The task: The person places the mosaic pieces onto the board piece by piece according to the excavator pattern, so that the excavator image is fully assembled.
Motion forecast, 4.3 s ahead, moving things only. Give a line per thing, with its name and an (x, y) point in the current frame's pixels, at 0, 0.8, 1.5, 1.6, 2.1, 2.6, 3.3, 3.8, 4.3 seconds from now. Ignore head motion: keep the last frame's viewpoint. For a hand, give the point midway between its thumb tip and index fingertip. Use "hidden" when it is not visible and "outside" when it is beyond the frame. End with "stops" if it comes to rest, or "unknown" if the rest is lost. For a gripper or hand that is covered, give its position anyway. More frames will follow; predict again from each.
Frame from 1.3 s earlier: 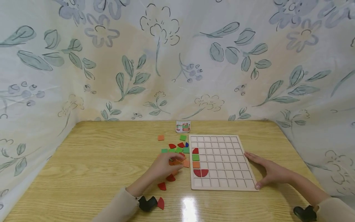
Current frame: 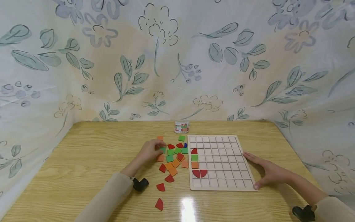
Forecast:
teal green square tile: (163, 150) (160, 148) (160, 146) (161, 147) (168, 149) (180, 148) (201, 150) stops
left hand: (165, 149) (164, 149) (164, 146) (165, 147) (173, 149) (186, 149) (206, 151) stops

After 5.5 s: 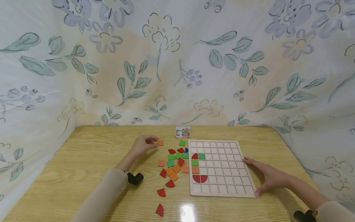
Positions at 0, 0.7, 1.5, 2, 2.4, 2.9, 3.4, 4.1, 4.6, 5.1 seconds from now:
salmon orange square tile: (160, 142) (161, 143) (161, 142) (169, 143) (188, 147) (207, 153) stops
left hand: (159, 143) (163, 138) (164, 141) (173, 141) (193, 147) (213, 154) (214, 157) (215, 156) (209, 151) (182, 148)

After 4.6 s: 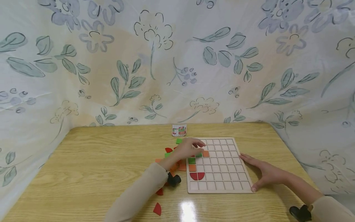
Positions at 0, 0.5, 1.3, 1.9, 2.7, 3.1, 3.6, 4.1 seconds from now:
teal green square tile: (167, 162) (167, 162) (167, 161) (166, 161) (166, 160) (166, 160) (166, 157) (171, 155)
left hand: (205, 149) (179, 147) (170, 162) (169, 161) (169, 162) (170, 161) (171, 159) (176, 157)

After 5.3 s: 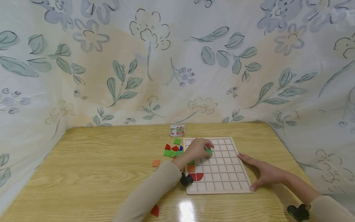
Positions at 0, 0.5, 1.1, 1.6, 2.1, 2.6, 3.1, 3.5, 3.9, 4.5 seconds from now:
red quarter-circle tile: (168, 147) (168, 147) (168, 147) (166, 148) (164, 148) (161, 146) (161, 147) (161, 147) (162, 143) (182, 145)
left hand: (214, 153) (217, 154) (215, 153) (184, 147) (166, 150) (165, 148) (165, 148) (165, 147) (166, 144) (186, 145)

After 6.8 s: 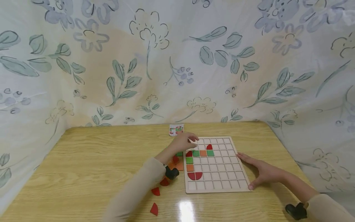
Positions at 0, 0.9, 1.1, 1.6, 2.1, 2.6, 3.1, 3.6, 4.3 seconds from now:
salmon orange square tile: (154, 163) (154, 163) (154, 163) (155, 164) (154, 162) (154, 159) (164, 158) (184, 153) (212, 147)
left hand: (199, 144) (161, 160) (160, 163) (158, 163) (156, 162) (156, 161) (167, 159) (188, 155) (216, 149)

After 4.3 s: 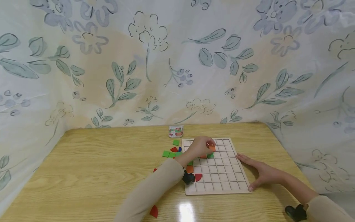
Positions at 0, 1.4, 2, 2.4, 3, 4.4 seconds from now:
left hand: (216, 150) (218, 150) (185, 149) (166, 160) (161, 176) (159, 176)

